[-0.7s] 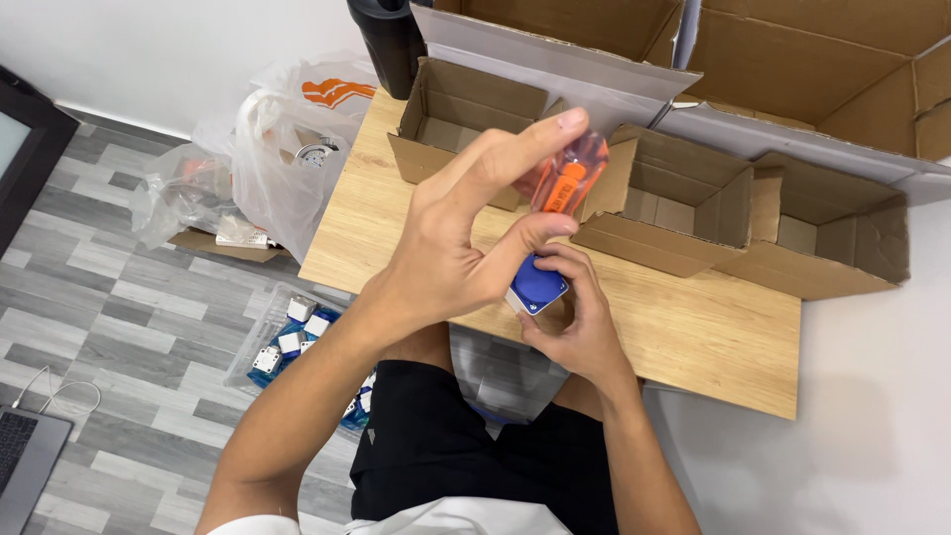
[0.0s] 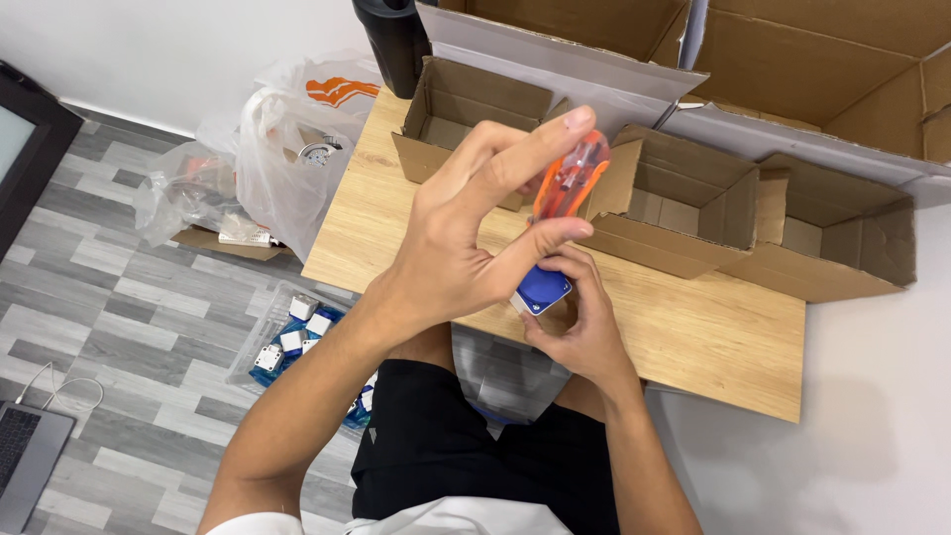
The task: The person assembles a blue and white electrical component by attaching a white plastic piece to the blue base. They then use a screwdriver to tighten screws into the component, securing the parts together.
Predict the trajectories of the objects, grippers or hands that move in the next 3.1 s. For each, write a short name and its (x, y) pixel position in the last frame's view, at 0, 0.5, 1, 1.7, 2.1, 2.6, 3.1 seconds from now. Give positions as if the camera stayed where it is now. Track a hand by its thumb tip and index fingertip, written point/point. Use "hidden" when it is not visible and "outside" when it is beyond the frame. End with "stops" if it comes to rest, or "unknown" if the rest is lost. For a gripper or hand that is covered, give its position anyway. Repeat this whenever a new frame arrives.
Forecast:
orange-handled screwdriver: (554, 213) (555, 215) (557, 220) (427, 167) (404, 208) (431, 244) (431, 256)
left hand: (591, 217)/(571, 131) (565, 209)/(577, 128) (559, 203)/(602, 118) (407, 165)/(378, 84) (369, 199)/(322, 160) (405, 260)/(364, 236) (404, 275)/(384, 253)

